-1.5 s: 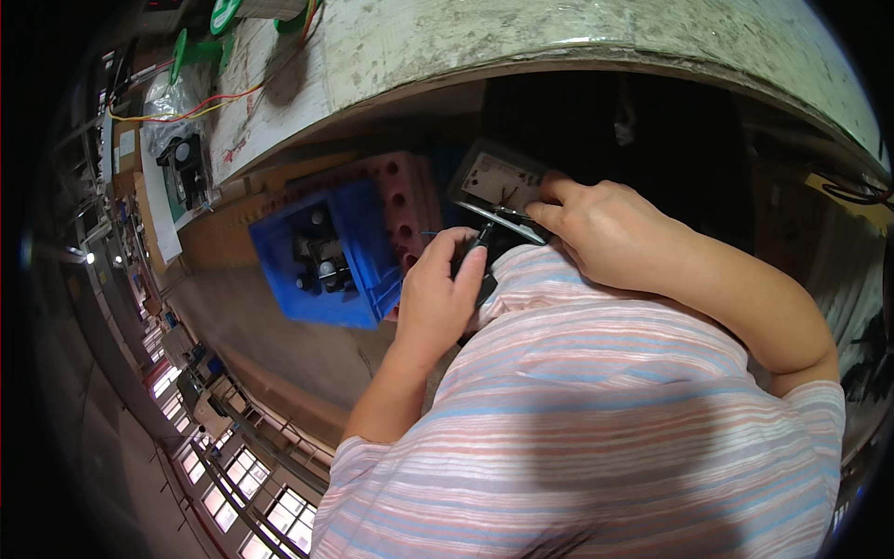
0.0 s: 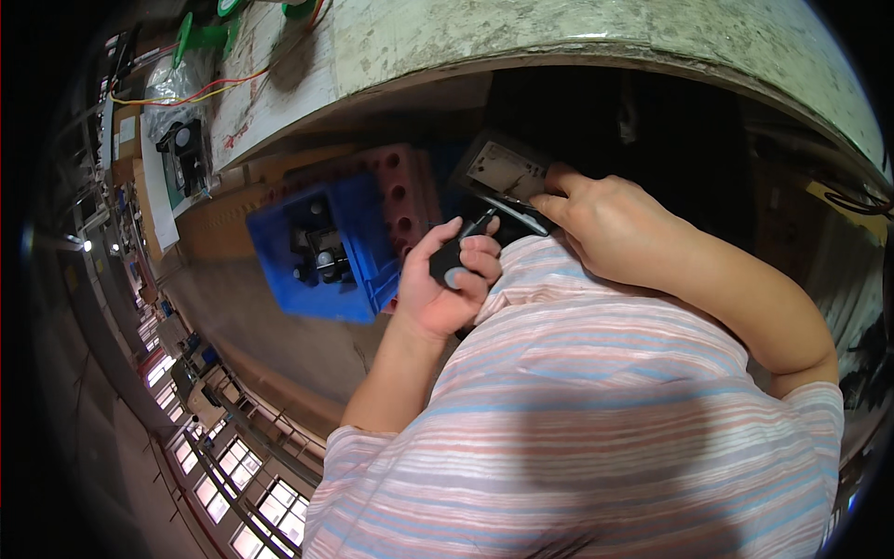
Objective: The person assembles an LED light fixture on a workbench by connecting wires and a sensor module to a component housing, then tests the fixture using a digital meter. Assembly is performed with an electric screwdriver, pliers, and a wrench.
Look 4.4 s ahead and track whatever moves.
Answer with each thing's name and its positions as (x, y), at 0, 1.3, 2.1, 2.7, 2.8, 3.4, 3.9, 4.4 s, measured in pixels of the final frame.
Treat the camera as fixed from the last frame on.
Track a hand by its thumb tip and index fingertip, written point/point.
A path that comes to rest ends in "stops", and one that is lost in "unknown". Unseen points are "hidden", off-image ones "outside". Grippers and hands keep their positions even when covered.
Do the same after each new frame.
black sensor module with wires: (455, 256) (478, 257) (469, 249) (475, 261) (480, 253) (476, 258) (470, 265) (472, 270)
left hand: (449, 227)/(489, 226) (494, 257)/(480, 228) (478, 254)/(471, 222) (497, 275)/(475, 217) (470, 253)/(470, 218) (477, 260)/(486, 227) (475, 257)/(483, 228) (498, 229)/(503, 227)

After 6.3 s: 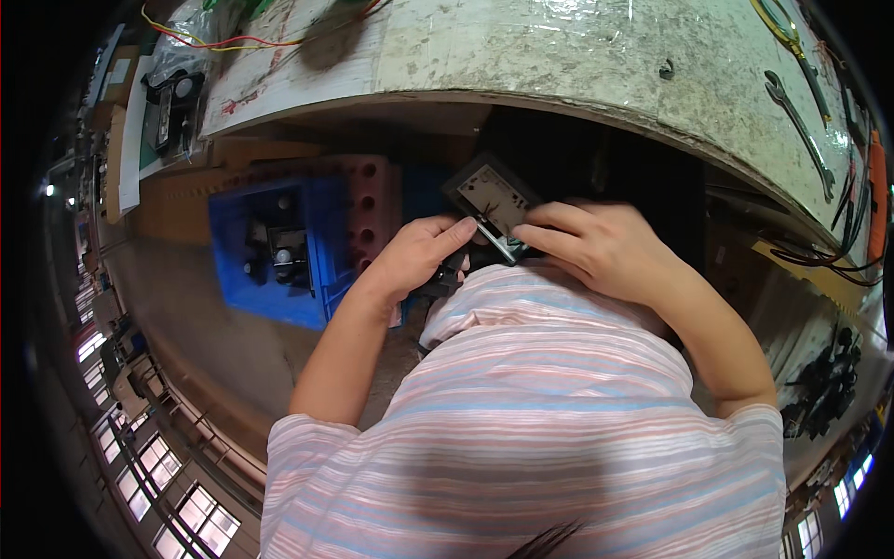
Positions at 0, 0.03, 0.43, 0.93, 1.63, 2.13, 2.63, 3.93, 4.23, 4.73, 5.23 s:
black LED light housing: (494, 204) (492, 198) (490, 220) (732, 9) (695, 12) (686, 21) (698, 30) stops
black sensor module with wires: (443, 277) (441, 272) (430, 327) (553, 178) (604, 48) (589, 49) (570, 47) (574, 258) (567, 262) (569, 240) (238, 189)
left hand: (472, 216)/(479, 242) (473, 216)/(480, 241) (460, 277)/(480, 281) (619, 67)/(651, 103) (657, 20)/(640, 24) (635, 31)/(624, 28) (625, 44)/(616, 38) (614, 236)/(620, 220) (600, 246)/(613, 226) (579, 268)/(595, 225) (274, 165)/(256, 138)
right hand: (563, 251)/(539, 231) (548, 245)/(526, 228) (569, 278)/(566, 262) (789, 112)/(786, 87) (734, 98)/(735, 62) (706, 107)/(708, 80) (708, 124)/(718, 88) (663, 227)/(659, 202) (652, 261)/(655, 228) (638, 240)/(651, 234) (592, 217)/(607, 217)

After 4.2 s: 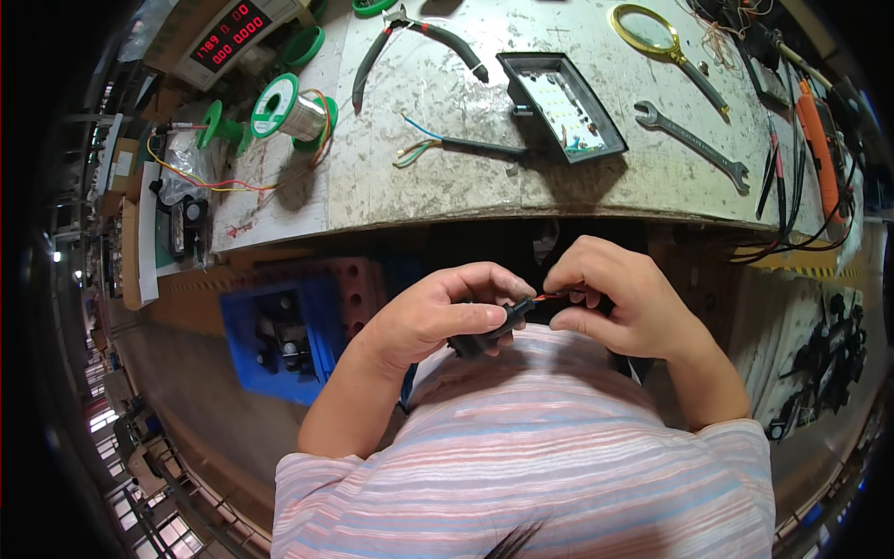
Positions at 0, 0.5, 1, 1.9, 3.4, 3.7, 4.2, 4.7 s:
black LED light housing: (562, 106) (562, 106) (562, 106) (562, 106) (566, 96) (565, 96) (555, 100) (545, 120)
black sensor module with wires: (486, 333) (492, 315) (251, 303) (166, 217) (162, 235) (144, 245) hidden hidden
left hand: (503, 316)/(528, 295) (504, 335)/(511, 298) (273, 286)/(259, 269) (175, 221)/(172, 211) (172, 230)/(162, 223) (150, 230)/(142, 232) (429, 176)/(440, 141) (493, 151)/(490, 143)
right hand: (562, 316)/(553, 289) (552, 301)/(562, 293) (518, 290)/(532, 287) (543, 235)/(554, 222) (572, 199)/(568, 177) (567, 198)/(564, 179) (561, 188)/(569, 155) (554, 196)/(558, 175)

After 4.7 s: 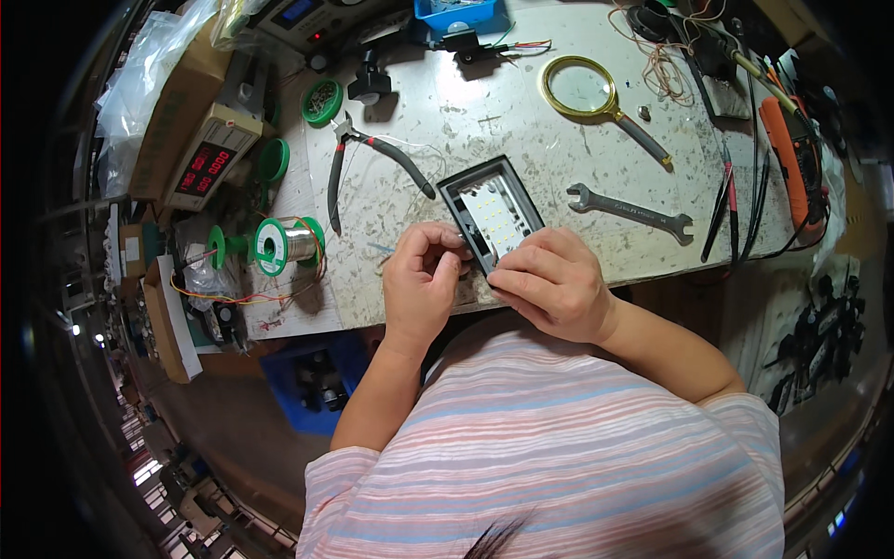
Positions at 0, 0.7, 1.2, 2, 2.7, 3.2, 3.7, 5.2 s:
black LED light housing: (492, 215) (507, 222) (512, 225) (486, 238) (500, 234) (494, 239) (490, 230) (489, 249)
blue electric screwdriver: outside outside outside outside outside outside (663, 68) (434, 85)
left hand: (455, 246)/(451, 240) (465, 238)/(468, 228) (468, 242)/(469, 233) (445, 259)/(437, 240) (477, 275)/(486, 238) (459, 264)/(465, 232) (449, 251)/(459, 220) (505, 288)/(463, 225)
right hand: (503, 291)/(501, 279) (503, 297)/(498, 283) (504, 302)/(497, 287) (540, 56)/(535, 42) outside outside unknown

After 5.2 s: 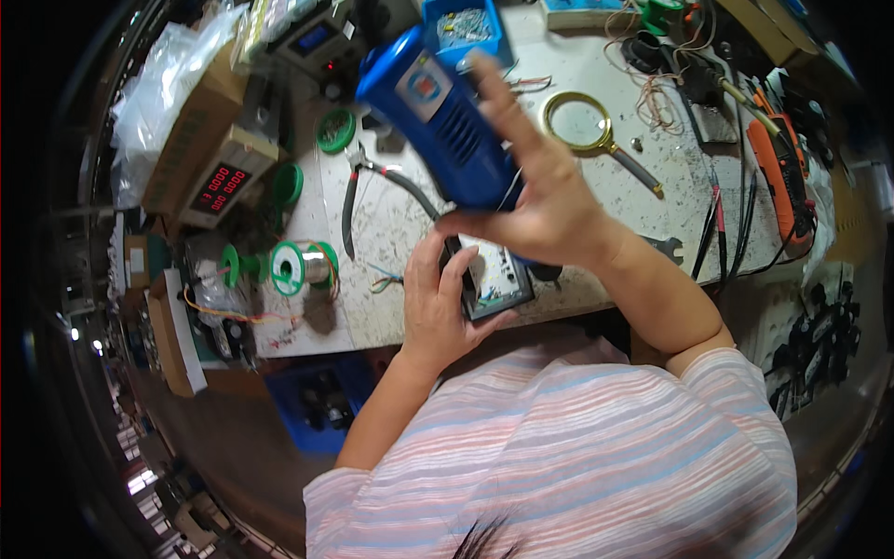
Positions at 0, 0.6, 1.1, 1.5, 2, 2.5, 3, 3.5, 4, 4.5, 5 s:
black LED light housing: (493, 277) (497, 254) (501, 254) (500, 252) (499, 249) (498, 258) (502, 264) (498, 255) (493, 262) (494, 255) (494, 255)
blue electric screwdriver: (450, 133) (568, 139) (544, 127) (527, 125) (446, 111) (438, 81) (428, 102) (485, 106) (566, 115) (610, 200) (617, 213)
left hand: (508, 313)/(470, 254) (518, 312)/(507, 285) (521, 312)/(507, 286) (523, 312)/(508, 286) (524, 312)/(518, 285) (515, 312)/(515, 286) (510, 311)/(509, 285) (523, 312)/(518, 285) (502, 273)/(468, 240) (481, 253)/(472, 251) (487, 248)/(475, 247)
right hand: (445, 231)/(469, 59) (628, 127)/(589, 41) (568, 117)/(563, 38) (514, 123)/(567, 55) (431, 165)/(422, 69) (378, 177)/(416, 68) (383, 210)/(403, 80) (423, 166)/(420, 100) (580, 68)/outside (615, 244)/(604, 74) (583, 252)/(609, 112)

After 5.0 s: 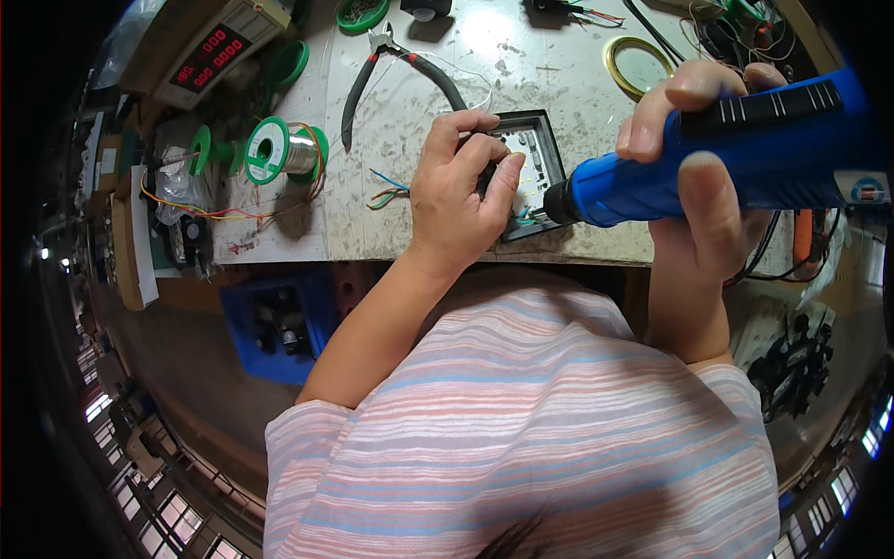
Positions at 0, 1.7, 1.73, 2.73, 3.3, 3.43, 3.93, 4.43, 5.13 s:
blue electric screwdriver: (719, 154) (743, 136) (743, 134) (698, 16) hidden outside outside hidden hidden
left hand: (518, 164)/(504, 160) (529, 187)/(542, 163) (529, 187)/(541, 165) (357, 22)/(344, 14) (441, 215)/(440, 205) (441, 214)/(439, 202) (447, 217)/(440, 207) (438, 203)/(439, 192) (509, 227)/(469, 158)

